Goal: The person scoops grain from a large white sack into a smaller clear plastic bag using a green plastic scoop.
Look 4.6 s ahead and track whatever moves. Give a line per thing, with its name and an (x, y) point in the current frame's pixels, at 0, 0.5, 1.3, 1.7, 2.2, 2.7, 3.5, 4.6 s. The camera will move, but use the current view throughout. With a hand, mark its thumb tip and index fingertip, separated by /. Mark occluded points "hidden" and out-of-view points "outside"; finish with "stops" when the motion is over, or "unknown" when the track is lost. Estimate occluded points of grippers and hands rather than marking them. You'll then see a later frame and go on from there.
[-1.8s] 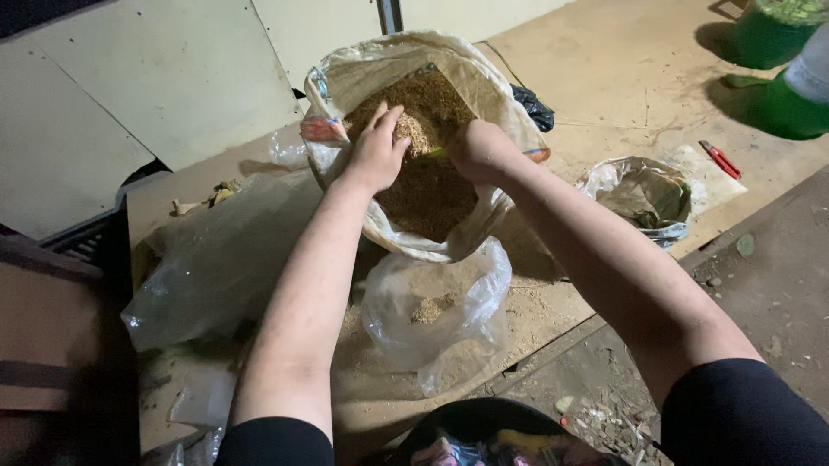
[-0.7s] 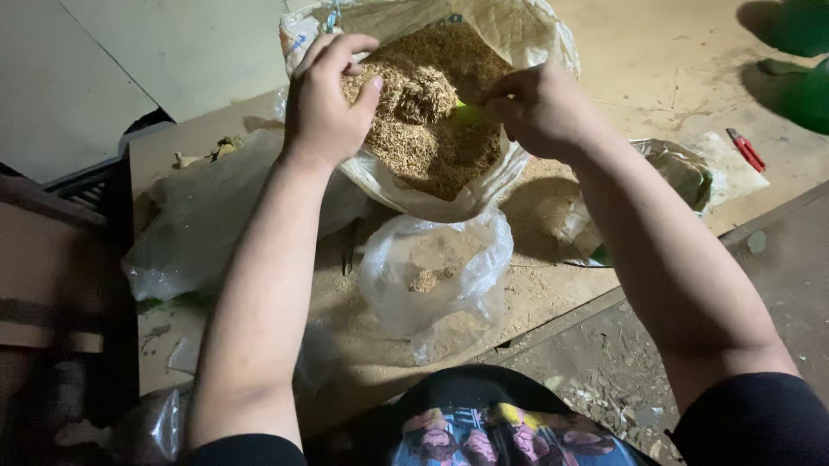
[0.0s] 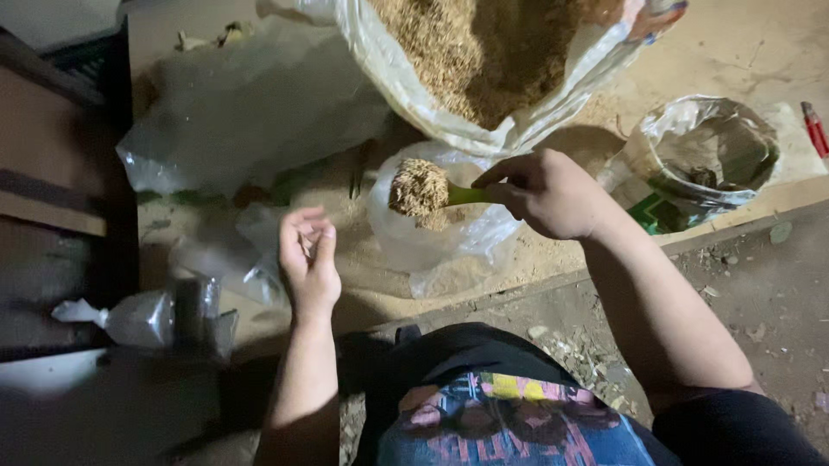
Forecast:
green plastic scoop: (453, 194) (480, 213) (555, 98) (534, 117) (542, 71) (559, 93) (547, 135) (608, 247)
left hand: (329, 226)/(317, 212) (329, 239)/(315, 224) (456, 90)/(464, 31) (461, 84)/(512, 39) (511, 68)/(535, 23) (517, 40)/(538, 6) (403, 114)/(399, 91) (363, 256)/(358, 252)
right hand: (492, 194)/(483, 185) (516, 238)/(512, 224) (576, 119)/(573, 121) (552, 129)/(554, 115) (559, 78)/(566, 74) (582, 96)/(582, 80) (616, 128)/(597, 122) (622, 269)/(626, 251)

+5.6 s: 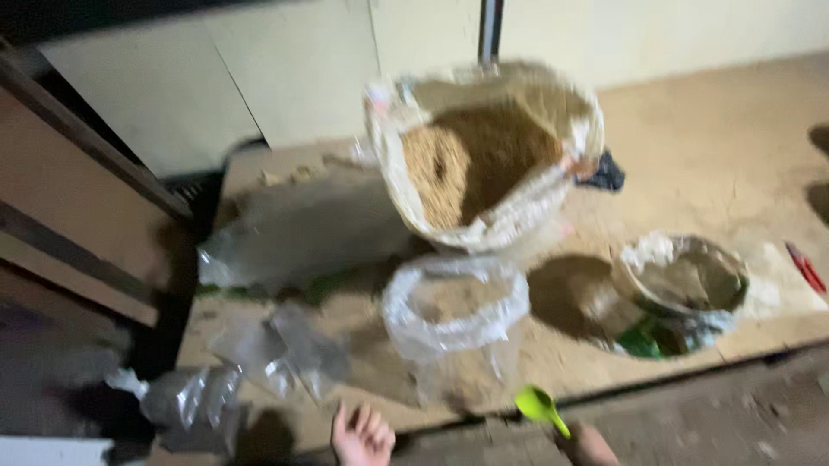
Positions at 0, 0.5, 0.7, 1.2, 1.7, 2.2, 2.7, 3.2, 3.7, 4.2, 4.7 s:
green plastic scoop: (547, 412) (516, 417) (503, 419) (528, 378) (554, 283) (522, 162) (506, 145) (473, 176) (478, 188) (486, 178) (480, 191)

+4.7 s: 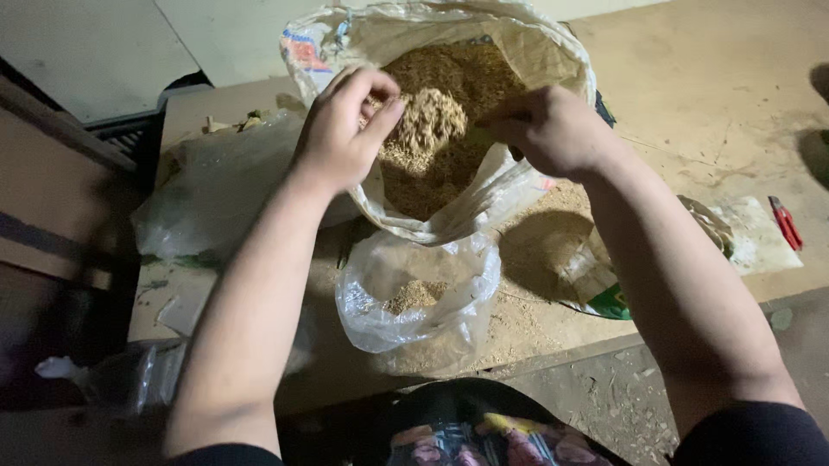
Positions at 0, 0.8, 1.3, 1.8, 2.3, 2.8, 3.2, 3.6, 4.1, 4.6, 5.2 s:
green plastic scoop: (469, 127) (419, 246) (447, 256) (490, 138) (475, 128) (474, 147) (467, 149) (469, 151) (433, 242) (435, 263) (472, 275)
left hand: (405, 102)/(399, 93) (321, 328)/(314, 320) (298, 318)/(288, 307) (389, 167)/(374, 128) (414, 160)/(429, 110) (462, 142)/(453, 98) (447, 94)/(444, 55) (401, 97)/(396, 46) (293, 244)/(287, 207) (332, 295)/(323, 272) (331, 275)/(311, 250)
right hand: (489, 126)/(480, 125) (436, 246)/(431, 241) (506, 267)/(502, 245) (537, 156)/(539, 151) (493, 171)/(496, 149) (468, 157)/(482, 152) (475, 153)/(484, 151) (488, 153)/(499, 159) (467, 244)/(463, 240) (460, 273)/(461, 264) (519, 302)/(517, 285)

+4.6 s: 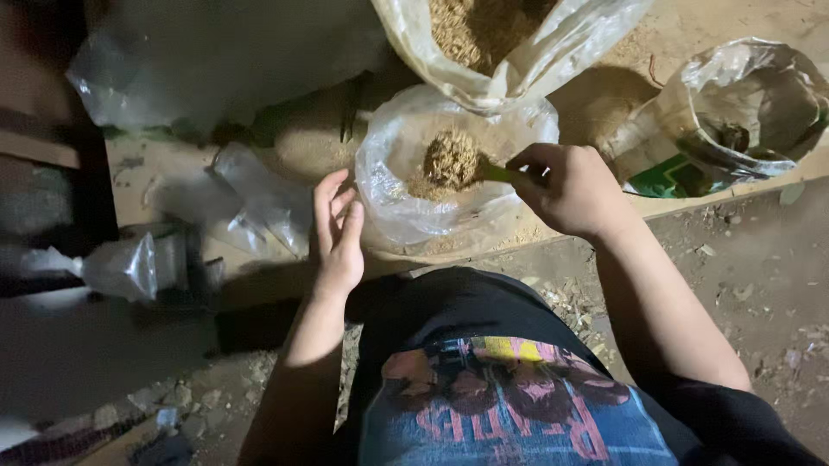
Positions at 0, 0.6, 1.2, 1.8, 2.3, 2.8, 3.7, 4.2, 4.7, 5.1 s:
green plastic scoop: (486, 170) (548, 194) (548, 75) (530, 3) hidden hidden hidden hidden hidden hidden
left hand: (357, 207)/(342, 178) (356, 185)/(326, 150) (465, 8)/outside outside outside outside outside outside outside outside
right hand: (518, 183)/(517, 171) (610, 232)/(608, 210) (616, 48)/(616, 67) (557, 42)/(568, 32) outside outside outside outside outside outside

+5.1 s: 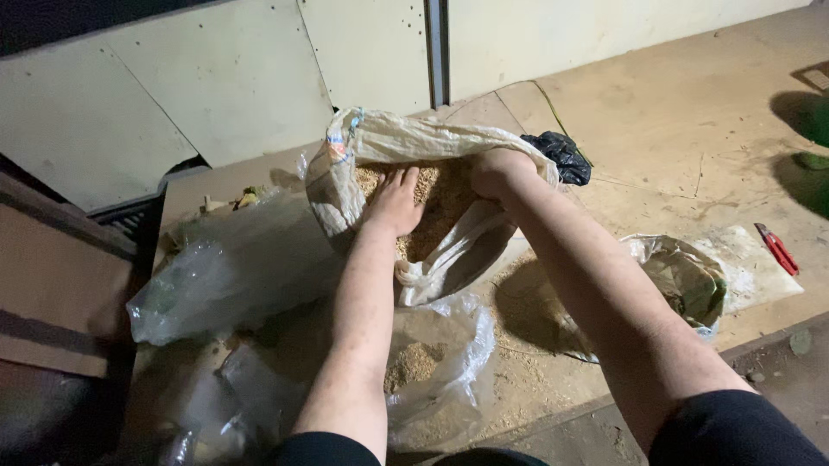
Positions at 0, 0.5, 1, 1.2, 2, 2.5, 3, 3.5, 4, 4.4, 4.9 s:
green plastic scoop: hidden hidden (448, 176) (451, 179) (442, 175) (429, 263) (430, 302) (456, 256) (433, 177) (483, 189) (469, 182)
left hand: (420, 202)/(412, 162) (419, 203)/(408, 164) (432, 167)/(416, 151) (417, 159)/(416, 157) (386, 163)/(378, 163) (325, 321)/(300, 307) (369, 382)/(336, 372) (352, 359)/(324, 345) (357, 289)/(336, 260) (392, 203)/(387, 175) (417, 196)/(427, 156)
right hand: (474, 170)/(473, 162) (476, 171)/(472, 160) (455, 191)/(467, 192) (458, 191)/(475, 194) (453, 179)/(467, 187) (454, 258)/(446, 257) (450, 305)/(449, 298) (504, 265)/(496, 244) (466, 188)/(462, 183) (490, 180)/(494, 180) (473, 201)/(481, 207)

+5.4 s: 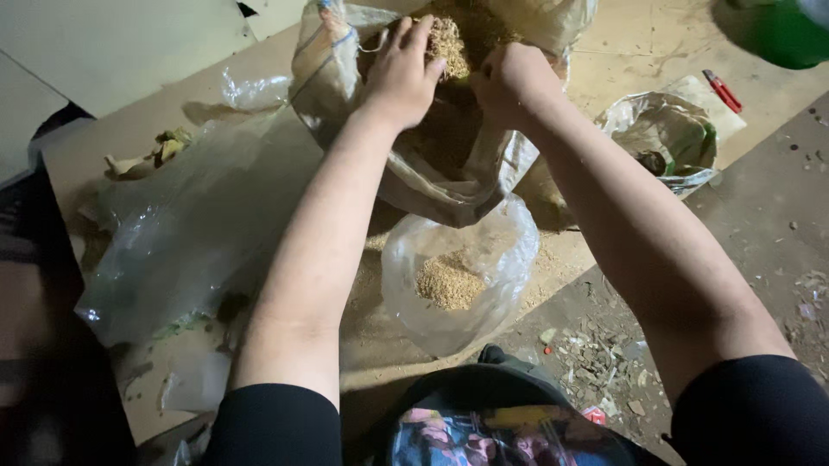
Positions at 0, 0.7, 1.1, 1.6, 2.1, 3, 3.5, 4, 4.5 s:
green plastic scoop: (464, 65) (477, 104) (473, 213) (473, 246) (494, 103) (431, 15) (444, 62) (451, 60) (460, 51)
left hand: (440, 59)/(425, 15) (377, 68)/(375, 48) (340, 239)/(315, 224) (394, 303)/(369, 276) (376, 272)/(348, 253) (402, 109)/(371, 45) (407, 84)/(380, 43) (379, 35)/(386, 28) (353, 72)/(361, 33)
right hand: (473, 79)/(491, 84) (501, 103)/(508, 102) (502, 211)/(499, 208) (515, 252)/(500, 243) (563, 120)/(546, 110) (464, 30)/(464, 35) (458, 70)/(456, 61) (462, 67)/(468, 56) (471, 56)/(475, 52)

